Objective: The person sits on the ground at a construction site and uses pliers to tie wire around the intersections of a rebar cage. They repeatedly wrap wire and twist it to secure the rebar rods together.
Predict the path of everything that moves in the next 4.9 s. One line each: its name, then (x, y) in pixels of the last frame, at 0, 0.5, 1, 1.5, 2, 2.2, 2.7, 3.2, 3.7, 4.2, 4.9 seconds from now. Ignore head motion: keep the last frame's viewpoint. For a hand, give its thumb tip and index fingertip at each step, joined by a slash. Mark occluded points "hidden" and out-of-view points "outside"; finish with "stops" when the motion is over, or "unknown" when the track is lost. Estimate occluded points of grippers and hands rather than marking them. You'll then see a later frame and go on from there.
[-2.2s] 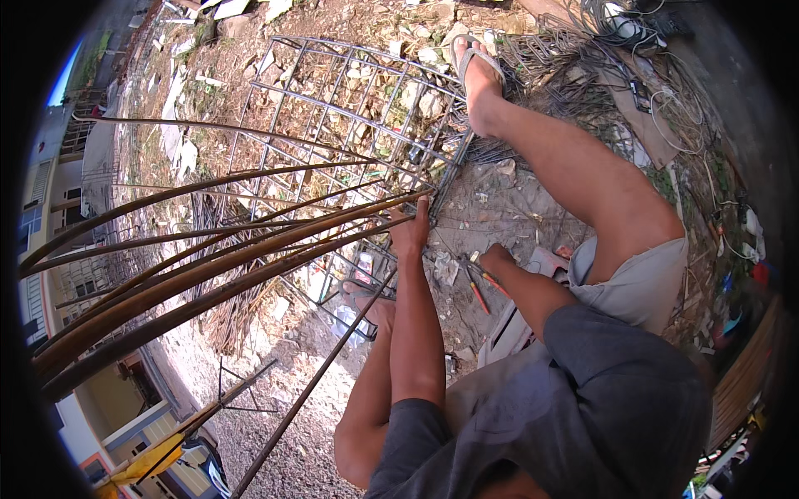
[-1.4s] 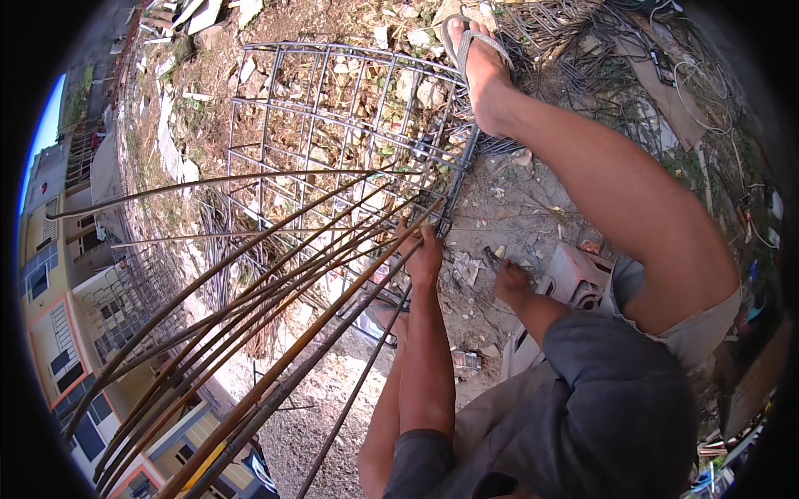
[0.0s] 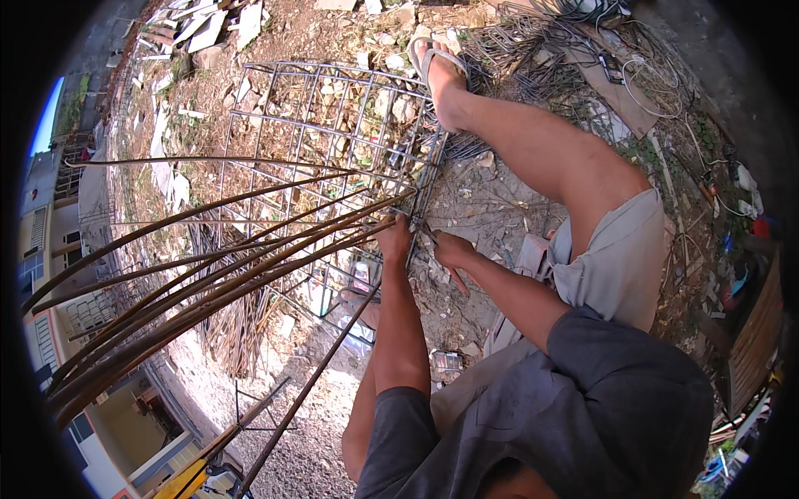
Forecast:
orange-handled pliers: (442, 252) (436, 249) (433, 257) (435, 243) (439, 258) (435, 261) (429, 260) (442, 253) (439, 250) (451, 232) (451, 249)
thin tie wire: hidden hidden hidden hidden (465, 247) (494, 270) (477, 293) (509, 270) (501, 279) (507, 275) hidden
right hand: (436, 247)/(436, 240) (426, 242)/(433, 241) (423, 244)/(436, 253) (441, 252)/(449, 235) (434, 246)/(432, 265) (426, 268)/(434, 270) (422, 273)/(432, 269) (445, 261)/(452, 254) (445, 245)/(448, 266) (463, 247)/(466, 230) (447, 267)/(460, 258)

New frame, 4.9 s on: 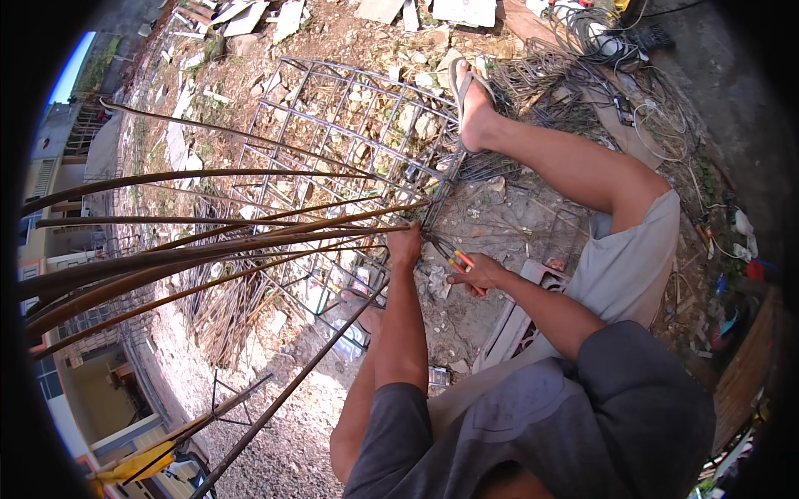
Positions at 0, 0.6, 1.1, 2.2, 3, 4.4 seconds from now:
orange-handled pliers: (457, 261) (456, 252) (458, 254) (462, 264) (476, 248) (479, 253)
thin tie wire: hidden hidden hidden (439, 239) (456, 229) (461, 236)
left hand: (417, 220)/(415, 230) (417, 218)/(416, 226) (417, 219)/(416, 226) (445, 228)/(455, 237) (465, 215)/(475, 233) (498, 245)/(475, 229)
right hand: (451, 278)/(463, 272) (462, 267)/(471, 256) (455, 265)/(463, 279) (458, 273)/(466, 286) (475, 273)/(486, 253) (492, 264)/(485, 260)

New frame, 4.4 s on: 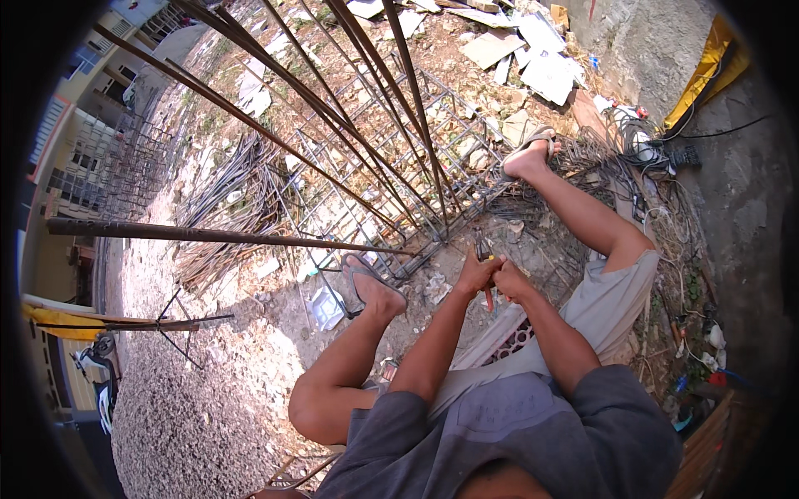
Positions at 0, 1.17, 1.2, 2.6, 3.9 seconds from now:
orange-handled pliers: (484, 263) (479, 189) stops
thin tie wire: (474, 246) (467, 271) (467, 272) (459, 232) (457, 221)
left hand: (504, 258)/(487, 245) (470, 270)/(474, 261) (470, 270)/(474, 261) (459, 222)/(451, 207) (455, 229)/(455, 223)
right hand: (491, 277)/(486, 273) (485, 198)/(484, 180) (484, 197)/(484, 179) (457, 246)/(455, 245) (459, 218)/(456, 212)

